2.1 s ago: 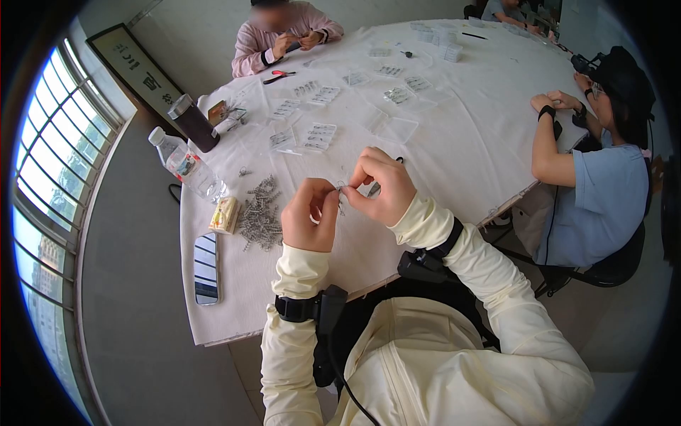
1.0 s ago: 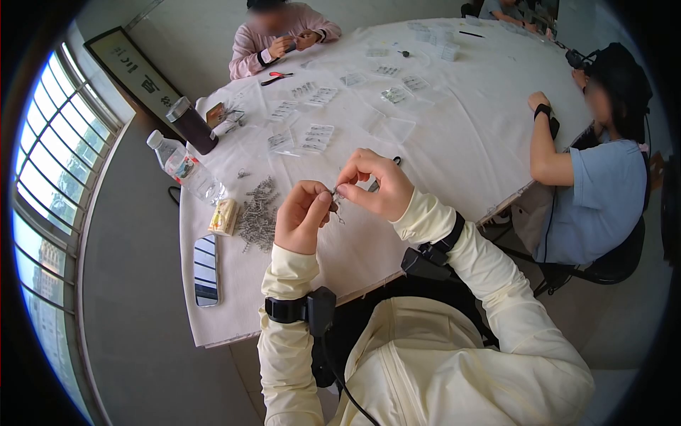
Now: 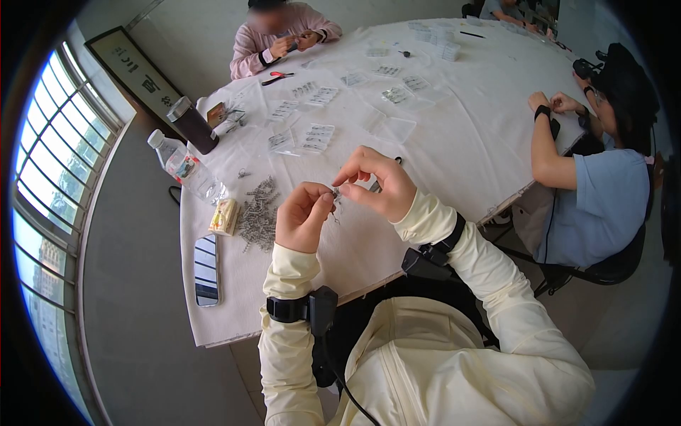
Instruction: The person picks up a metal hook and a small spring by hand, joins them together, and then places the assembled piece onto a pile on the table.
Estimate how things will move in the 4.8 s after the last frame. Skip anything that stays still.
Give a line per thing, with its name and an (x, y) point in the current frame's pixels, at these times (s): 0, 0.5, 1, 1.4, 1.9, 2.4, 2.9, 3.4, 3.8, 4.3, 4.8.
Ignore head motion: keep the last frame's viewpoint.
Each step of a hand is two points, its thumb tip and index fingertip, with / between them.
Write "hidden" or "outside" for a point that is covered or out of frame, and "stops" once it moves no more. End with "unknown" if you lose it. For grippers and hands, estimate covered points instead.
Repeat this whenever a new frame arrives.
left hand: (328, 195)/(331, 195) (326, 195)/(329, 194) (327, 195)/(330, 192) (327, 197)/(326, 193) (332, 198)/(329, 189) (328, 197)/(324, 192) stops
right hand: (348, 193)/(344, 184) (345, 194)/(344, 189) (346, 190)/(344, 185) (344, 193)/(343, 188) (344, 192)/(343, 185) (345, 192)/(343, 187) (356, 176)/(355, 174) (356, 177)/(355, 175) (356, 176)/(357, 172) (345, 186)/(342, 176) (345, 187)/(345, 183)

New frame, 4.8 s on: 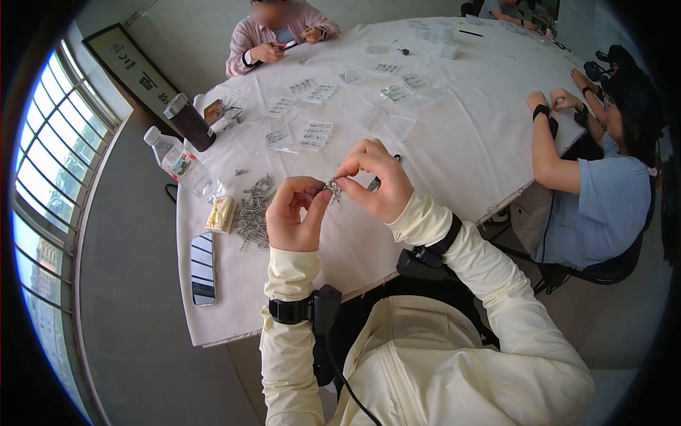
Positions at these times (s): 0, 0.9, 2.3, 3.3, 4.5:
metal hook with spring: (331, 185) (330, 184) (482, 117) stops
left hand: (328, 194)/(320, 186) (325, 192)/(320, 189) (256, 187)/(260, 179) (244, 201)/(242, 203) (306, 183)/(311, 178)
right hand: (344, 185)/(344, 180) (346, 184)/(342, 179) (485, 108)/(486, 108) (374, 154)/(373, 150) (336, 187)/(332, 183)

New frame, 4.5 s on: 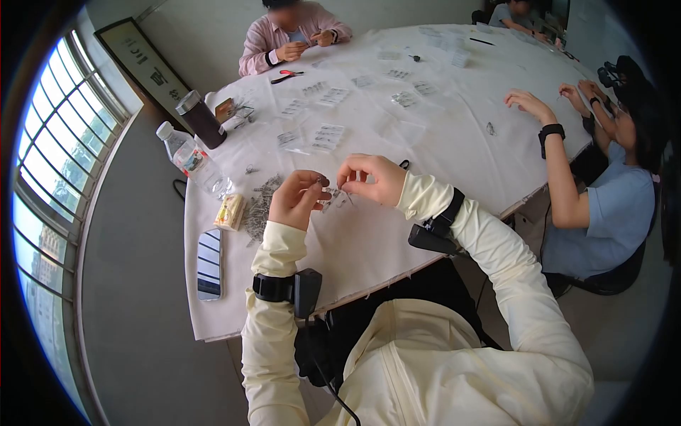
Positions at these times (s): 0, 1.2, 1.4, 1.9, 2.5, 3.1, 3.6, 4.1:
metal wire hook: (343, 195) (333, 186) (333, 188) (336, 192) (340, 180) (338, 188) stops
left hand: (317, 184)/(322, 179) (333, 194)/(329, 186) (333, 194)/(330, 188) (331, 194)/(331, 192) (334, 194)/(332, 184) (338, 192)/(339, 188) (335, 193)/(336, 187) (333, 191)/(331, 189)
right hand: (346, 189)/(343, 185) (342, 183)/(343, 167) (341, 183)/(340, 168) (341, 189)/(340, 188) (348, 172)/(343, 170) (341, 182)/(336, 181) (341, 186)/(335, 183) (343, 187)/(340, 181)

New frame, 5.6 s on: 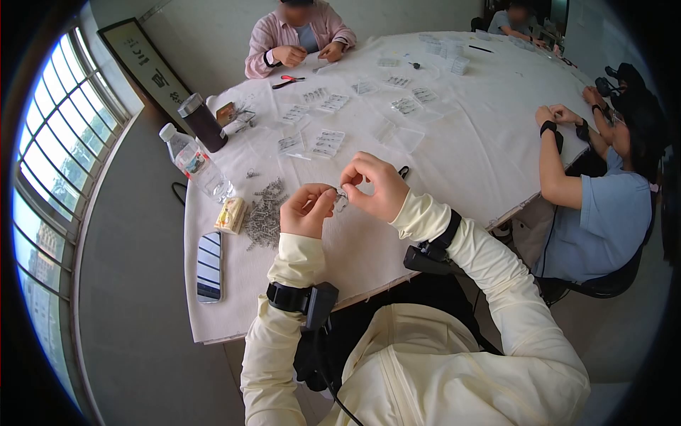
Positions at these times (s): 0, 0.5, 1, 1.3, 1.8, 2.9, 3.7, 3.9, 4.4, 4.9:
right hand: (348, 190)/(350, 184) (346, 195)/(344, 192) (348, 186)/(346, 185) (347, 188)/(347, 185) (346, 191)/(344, 188) (346, 192)/(346, 187) (344, 190)/(347, 184) (345, 189)/(346, 183) (344, 190)/(340, 203) (342, 195)/(339, 197)

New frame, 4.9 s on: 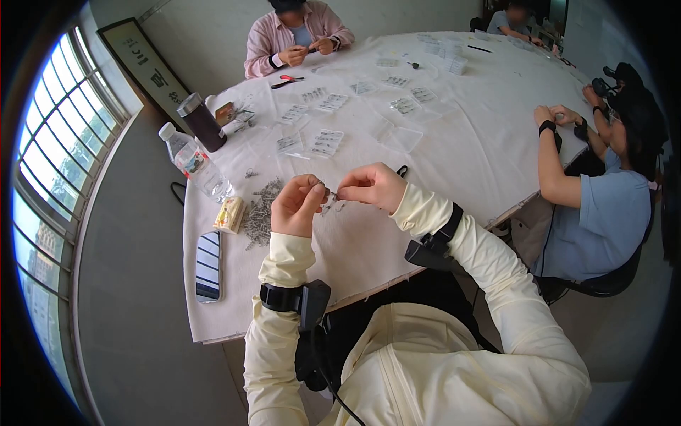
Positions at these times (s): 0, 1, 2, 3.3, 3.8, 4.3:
right hand: (341, 194)/(338, 196) (344, 187)/(346, 183) (340, 199)/(340, 189) (345, 183)/(350, 181) (344, 189)/(347, 183) (343, 193)/(346, 185)

